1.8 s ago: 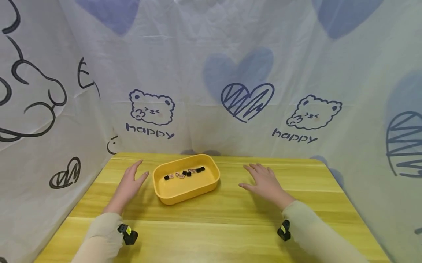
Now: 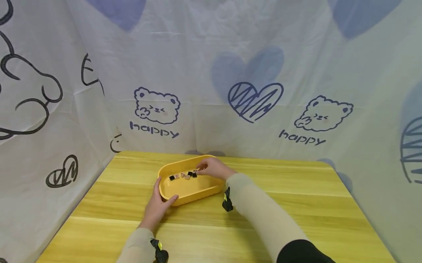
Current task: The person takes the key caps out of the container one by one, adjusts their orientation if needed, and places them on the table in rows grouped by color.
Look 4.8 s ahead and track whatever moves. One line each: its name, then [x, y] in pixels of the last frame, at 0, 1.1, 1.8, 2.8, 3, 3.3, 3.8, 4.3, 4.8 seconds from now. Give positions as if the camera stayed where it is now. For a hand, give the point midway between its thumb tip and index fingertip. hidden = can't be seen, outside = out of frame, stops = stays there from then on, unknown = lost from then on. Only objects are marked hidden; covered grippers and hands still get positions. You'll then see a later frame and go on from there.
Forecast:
pink key cap: hidden hidden hidden [209, 177] [211, 183] [213, 191] [215, 205] stops
right hand: [196, 169] [197, 170] [204, 178] [205, 175] [208, 180] [211, 188] [212, 202] stops

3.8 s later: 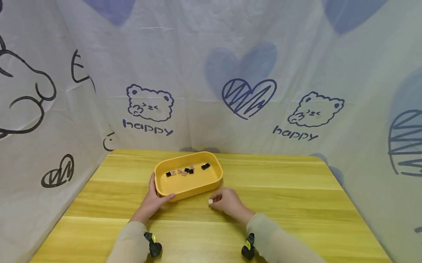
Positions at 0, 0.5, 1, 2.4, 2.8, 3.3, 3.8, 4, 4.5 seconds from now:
right hand: [208, 199] [208, 200] [208, 200] [195, 173] [187, 173] [183, 176] [184, 178] [186, 180] [191, 182]

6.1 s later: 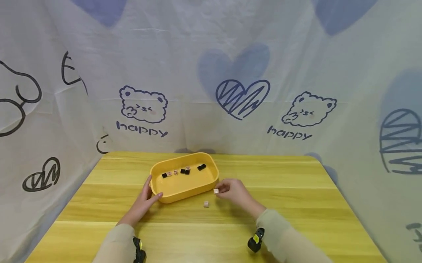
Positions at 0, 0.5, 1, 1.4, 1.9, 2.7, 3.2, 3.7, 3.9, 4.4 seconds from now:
pink key cap: [216, 191] [214, 201] [212, 203] stops
right hand: [213, 189] [212, 198] [211, 201] [210, 201] [210, 201] [196, 178] [182, 173] [176, 172] [174, 174] [178, 180]

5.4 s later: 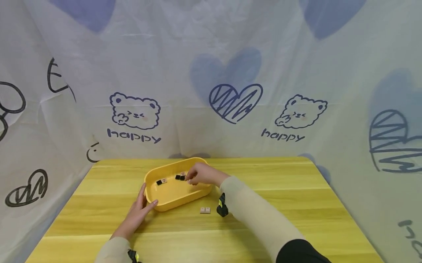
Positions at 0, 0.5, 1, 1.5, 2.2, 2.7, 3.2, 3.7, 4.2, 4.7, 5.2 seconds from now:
pink key cap: [189, 181] [201, 184] [212, 194] [214, 210] stops
right hand: [187, 180] [199, 183] [210, 192] [212, 206] [211, 208] [211, 208] [211, 198] [200, 185] [187, 178] [183, 176] [183, 176]

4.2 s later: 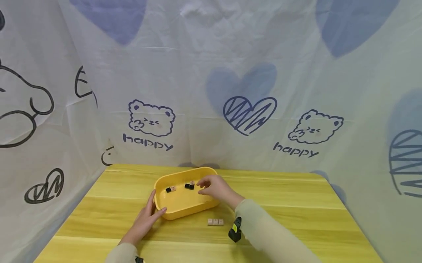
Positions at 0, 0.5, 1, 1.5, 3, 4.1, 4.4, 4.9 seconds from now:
pink key cap: [193, 183] [193, 183] [193, 183] hidden [202, 189] [225, 205] [228, 212] [228, 220]
right hand: [196, 186] [193, 184] [193, 185] [192, 188] [201, 187] [221, 203] [224, 209] [226, 217]

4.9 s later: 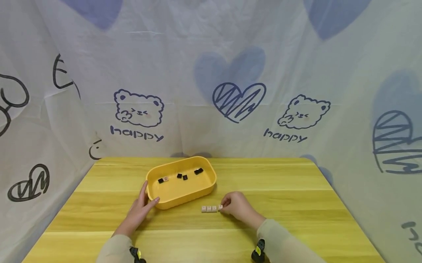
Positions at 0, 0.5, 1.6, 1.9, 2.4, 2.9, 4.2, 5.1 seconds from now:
pink key cap: [166, 179] [166, 179] [166, 179] [166, 179] [166, 179] [166, 179] [170, 186] [188, 180]
right hand: [219, 205] [218, 206] [214, 195] [203, 187] [185, 182] [174, 178] [171, 192] [186, 180]

